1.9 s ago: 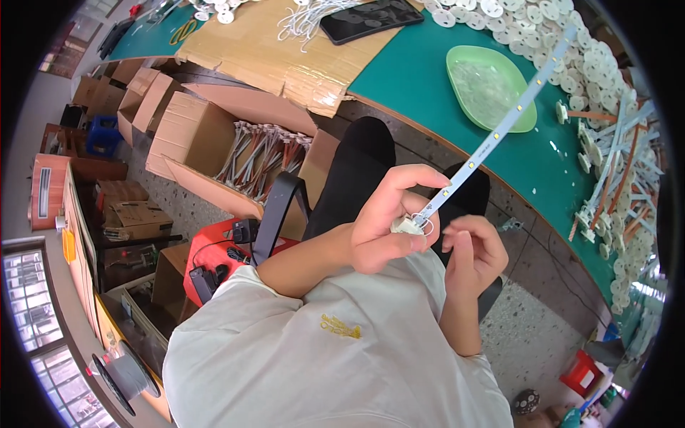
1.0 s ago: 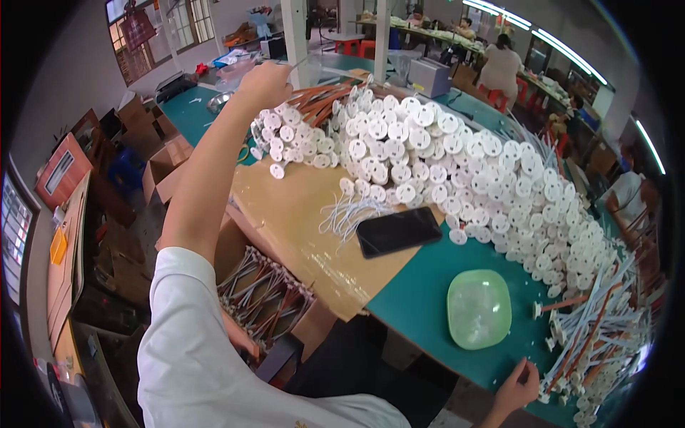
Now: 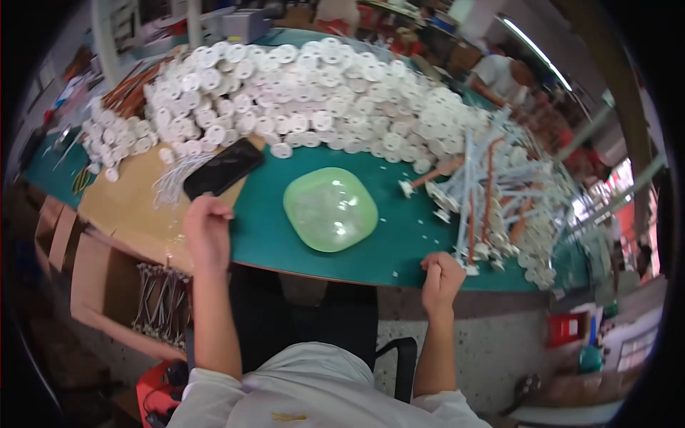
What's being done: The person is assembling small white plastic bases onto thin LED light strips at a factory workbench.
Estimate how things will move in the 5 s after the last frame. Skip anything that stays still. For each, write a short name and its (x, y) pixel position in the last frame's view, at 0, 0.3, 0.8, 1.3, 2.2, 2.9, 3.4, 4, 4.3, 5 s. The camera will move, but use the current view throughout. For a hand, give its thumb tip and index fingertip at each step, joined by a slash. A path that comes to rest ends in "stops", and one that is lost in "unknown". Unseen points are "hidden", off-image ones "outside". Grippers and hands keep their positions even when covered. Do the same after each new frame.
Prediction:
LED strip with white round base: hidden (469, 229) (511, 273) (362, 223) (420, 241) (386, 246) (357, 248) (355, 236) (297, 236) (227, 166)
left hand: (210, 198)/(215, 209) (237, 208)/(238, 219) (329, 301)/(327, 286) (335, 326)/(348, 306) (363, 332)/(372, 307) (346, 341)/(377, 326) (351, 343)/(372, 323) (343, 332)/(362, 310) (311, 339)/(326, 312) (281, 220)/(276, 192)
right hand: (437, 263)/(430, 264) (472, 247)/(478, 246) (451, 271)/(446, 271) (365, 327)/(369, 322) (375, 328)/(373, 327) (370, 345)/(372, 342) (362, 343)/(363, 344) (361, 330)/(362, 330) (333, 338)/(334, 334) (365, 216)/(359, 206)

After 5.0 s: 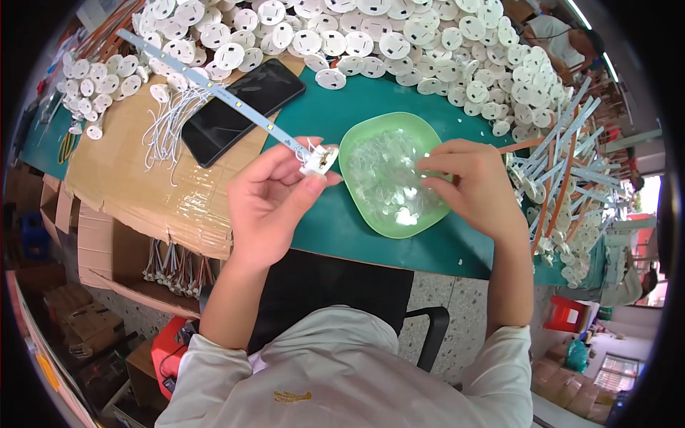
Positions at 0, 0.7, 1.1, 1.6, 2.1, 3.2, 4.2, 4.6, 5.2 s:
LED strip with white round base: (232, 103) (214, 90) (234, 270) (292, 344) (268, 352) (232, 302) hidden hidden hidden
small clear plastic tab: hidden (439, 177) (401, 314) (394, 358) (393, 356) hidden hidden hidden hidden
left hand: (321, 185)/(314, 141) (345, 195)/(340, 160) (359, 335)/(361, 282) (379, 375)/(387, 328) (376, 367)/(380, 331) (342, 346)/(339, 306) unknown
right hand: (433, 180)/(427, 165) (450, 181)/(446, 175) (414, 312)/(414, 308) (408, 351)/(414, 353) (398, 350)/(405, 355) (361, 327)/(363, 331) (424, 191)/(433, 187) (570, 188)/(573, 190) (535, 211)/(531, 203)

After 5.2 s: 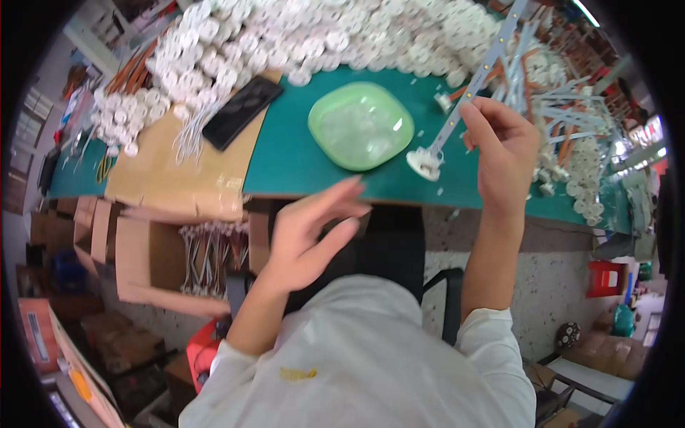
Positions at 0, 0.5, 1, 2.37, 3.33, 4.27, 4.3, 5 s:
LED strip with white round base: (471, 91) (381, 175) (364, 177) (342, 123) (379, 99) (380, 213) (363, 185) (328, 137)
left hand: (352, 225)/(359, 189) (363, 277)/(385, 245) (360, 281)/(382, 250) (340, 185)/(332, 132) (336, 196)/(336, 167) (352, 299)/(376, 255) (339, 292)/(375, 252) (315, 265)/(363, 250)
right hand: (464, 108)/(461, 105) (390, 202)/(383, 197) (379, 279)/(391, 277) (342, 156)/(340, 146) (342, 174)/(341, 168) (401, 246)/(411, 219) (403, 230)/(413, 199) (368, 266)/(371, 264)

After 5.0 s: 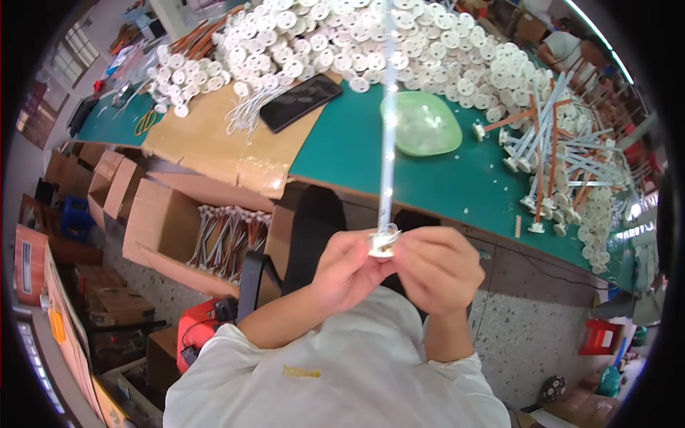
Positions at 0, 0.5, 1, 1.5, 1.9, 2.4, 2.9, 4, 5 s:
LED strip with white round base: (389, 134) (295, 83) (294, 90) (303, 92) (317, 83) (272, 91) (307, 245) (286, 236) (287, 246)
small clear plastic tab: hidden hidden hidden hidden (414, 142) (405, 186) (385, 267) hidden hidden
left hand: (354, 242)/(397, 238) (298, 135)/(319, 120) (285, 130)/(309, 112) (303, 133)/(313, 113) (319, 134)/(320, 112) (314, 169)/(320, 136) (361, 300)/(367, 234) (373, 280)/(364, 233) (369, 292)/(359, 241)

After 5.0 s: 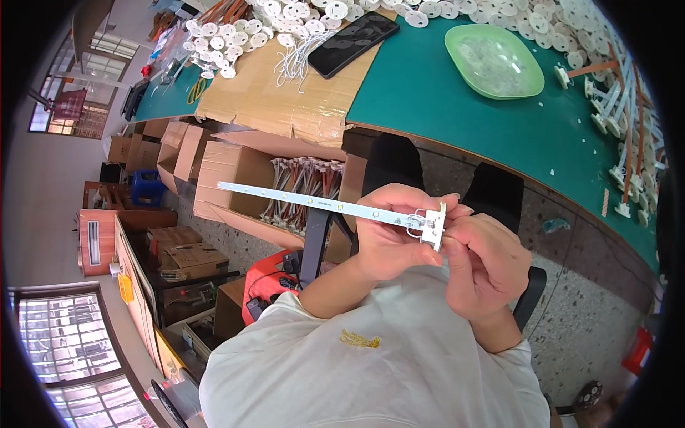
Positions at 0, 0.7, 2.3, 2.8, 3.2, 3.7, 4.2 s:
LED strip with white round base: (334, 205) (349, 179) (174, 60) (185, 53) hidden hidden hidden
left hand: (429, 267)/(424, 201) (414, 234)/(424, 186) (177, 46)/(174, 52) (188, 35)/(184, 39) (180, 16)/(175, 17) (453, 380)/(522, 315) (415, 80)/(405, 82)
right hand: (451, 238)/(454, 233) (441, 227)/(443, 217) unknown

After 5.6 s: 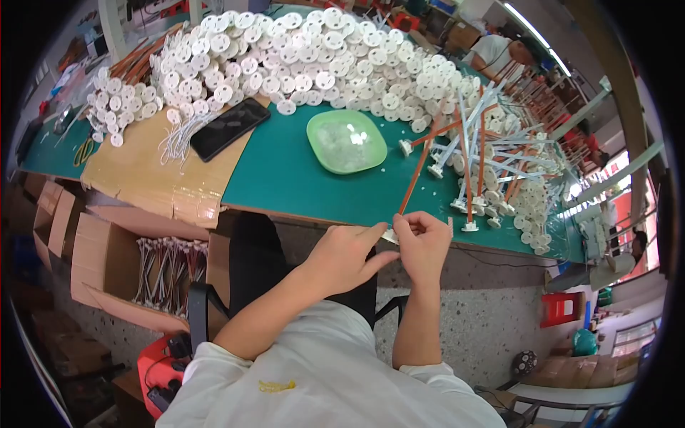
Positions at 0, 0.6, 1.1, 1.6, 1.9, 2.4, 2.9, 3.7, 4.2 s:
LED strip with white round base: (413, 182) (347, 186) (333, 190) (291, 142) (233, 102) (249, 107) (249, 96) (284, 152) (326, 200)
left hand: (387, 254)/(389, 220) (335, 269)/(351, 251) (329, 275)/(351, 255) (304, 239)/(310, 196) (276, 162)/(275, 135) (282, 163)/(279, 137) (288, 155)/(283, 133) (299, 213)/(314, 173) (326, 270)/(348, 220)
right hand: (397, 218)/(399, 224) (351, 272)/(354, 263) (357, 277)/(354, 274) (341, 213)/(336, 205) (349, 139)/(351, 131) (353, 140)/(352, 137) (365, 142)/(364, 133) (344, 245)/(361, 222) (336, 276)/(361, 268)

